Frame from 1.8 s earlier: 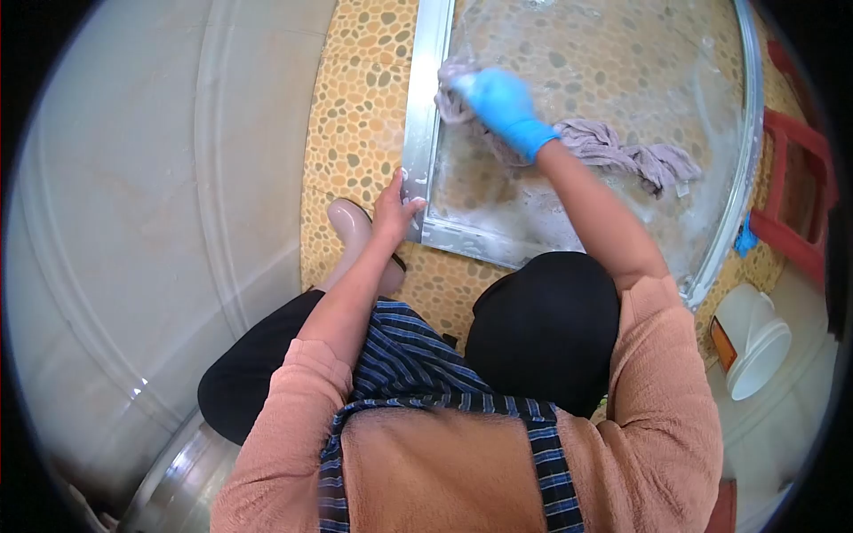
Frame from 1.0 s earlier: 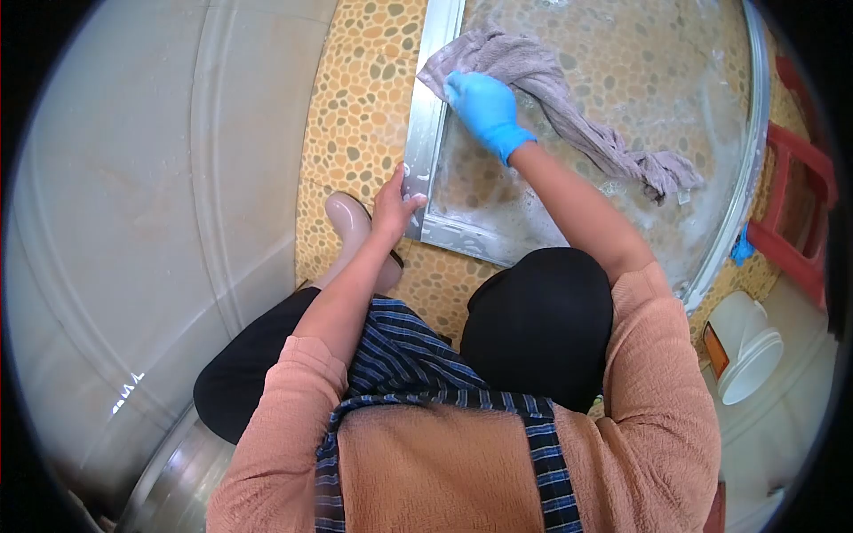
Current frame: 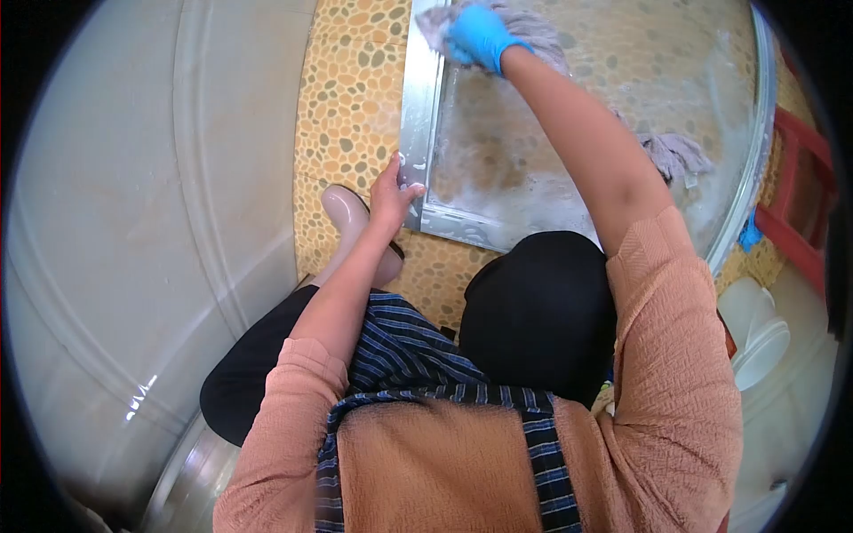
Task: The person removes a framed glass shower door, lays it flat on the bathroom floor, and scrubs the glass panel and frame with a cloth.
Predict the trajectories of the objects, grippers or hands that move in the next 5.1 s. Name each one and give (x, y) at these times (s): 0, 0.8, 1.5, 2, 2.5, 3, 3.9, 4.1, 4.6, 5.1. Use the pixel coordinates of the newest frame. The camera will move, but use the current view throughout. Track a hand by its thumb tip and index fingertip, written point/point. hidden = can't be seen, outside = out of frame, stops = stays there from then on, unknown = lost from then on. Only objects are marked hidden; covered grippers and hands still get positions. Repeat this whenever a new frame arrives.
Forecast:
lilac-gray cleaning cloth: (549, 56) (558, 114) (560, 90) (563, 112) (633, 82) (571, 99) (645, 103) (600, 141) (708, 145) (574, 129)
metal-framed glass shower door: (597, 64) (586, 76) (591, 74) (600, 72) (590, 68) (604, 67) (610, 56) (611, 51) (614, 62) (616, 57)
right hand: (446, 37)/(455, 37) (434, 90)/(438, 89) (438, 138)/(443, 139) (472, 183)/(454, 168) (636, 15)/(633, 7) (501, 112)/(497, 101) (559, 104)/(556, 101) (512, 194)/(505, 183) (725, 171)/(728, 161) (483, 189)/(469, 186)

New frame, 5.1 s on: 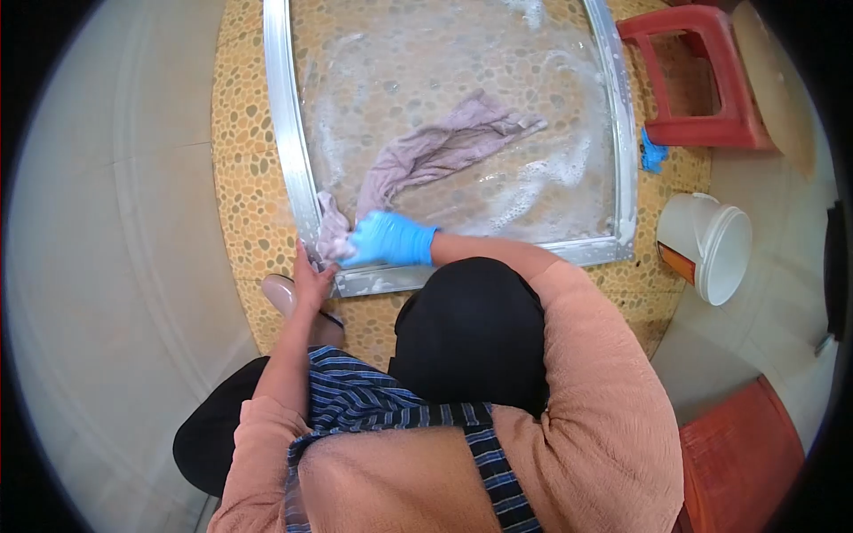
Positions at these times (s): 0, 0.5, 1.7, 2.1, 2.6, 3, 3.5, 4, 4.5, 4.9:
lilac-gray cleaning cloth: (416, 157) (534, 20) (329, 89) (381, 51) (383, 143) (540, 27) (430, 183) (526, 100) (451, 130) (454, 141)
metal-framed glass shower door: (445, 77) (433, 75) (427, 90) (427, 84) (435, 81) (436, 77) (444, 71) (440, 57) (425, 30) (421, 30)
left hand: (332, 264)/(298, 237) (336, 267)/(298, 242) (335, 267)/(300, 240) (335, 266)/(301, 239) (336, 267)/(301, 240) (336, 266)/(301, 241) (337, 266)/(301, 241) (336, 268)/(300, 241) (270, 232)/(239, 205) (256, 224)/(224, 202)
right hand: (362, 240)/(349, 242) (560, 35)/(550, 21) (314, 88)/(315, 84) (337, 90)/(336, 87) (415, 127)/(393, 125) (521, 63)/(523, 46) (416, 246)/(408, 239) (562, 77)/(557, 63) (496, 134)/(493, 108) (521, 175)/(507, 151)

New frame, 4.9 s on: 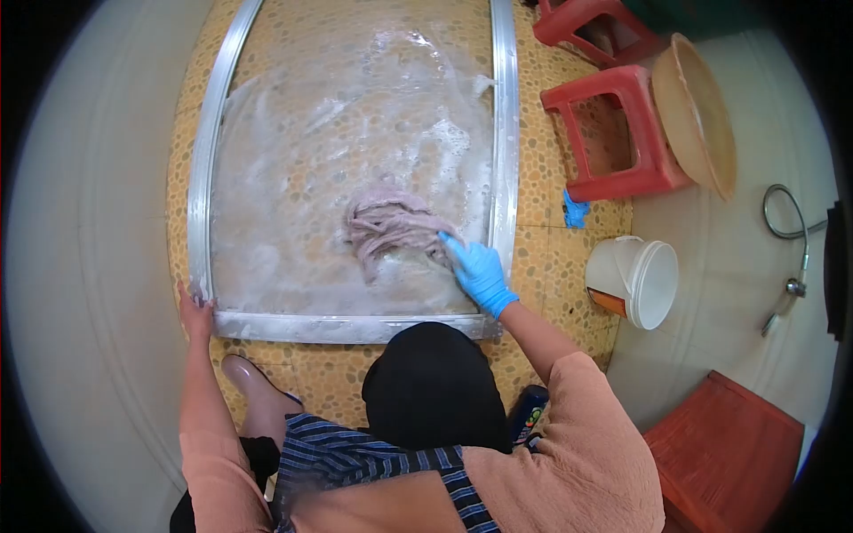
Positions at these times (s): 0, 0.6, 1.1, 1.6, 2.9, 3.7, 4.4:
metal-framed glass shower door: (363, 113) (342, 121) (307, 177) (317, 169) (367, 137) (363, 150) (348, 180)
left hand: (211, 304)/(180, 281) (289, 319)/(272, 330) (305, 315)/(272, 337) (307, 310)/(275, 332) (294, 315)/(263, 325) (272, 317)/(243, 324) (268, 320)/(236, 328)
right hand: (456, 253)/(443, 233) (452, 269)/(440, 247) (410, 280)/(397, 255) (424, 282)/(411, 258) (488, 252)/(506, 245) (469, 269)/(480, 272) (473, 282)/(481, 285)

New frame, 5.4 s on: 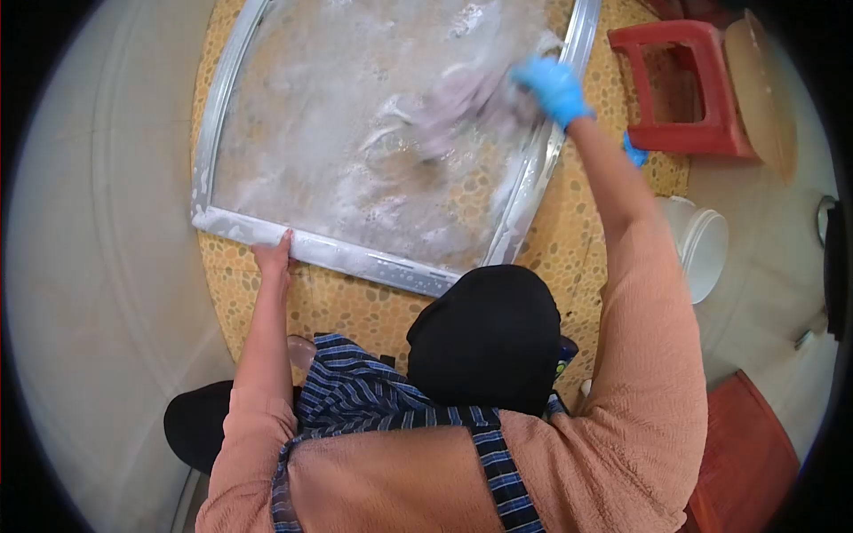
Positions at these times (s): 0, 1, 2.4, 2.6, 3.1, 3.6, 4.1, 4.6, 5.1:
lilac-gray cleaning cloth: (477, 101) (495, 104) (435, 44) (346, 103) (451, 40) (402, 36) (353, 65) (500, 71) (498, 94)
metal-framed glass shower door: (393, 87) (397, 93) (381, 74) (381, 64) (377, 67) (373, 74) (402, 76) (390, 83) (390, 104)
right hand: (520, 86)/(515, 78) (534, 50)/(541, 44) (361, 30)/(363, 27) (301, 150)/(296, 144) (476, 48)/(468, 38) (304, 70)/(307, 70) (358, 80)/(351, 78) (500, 161)/(504, 147) (536, 92)/(531, 85)

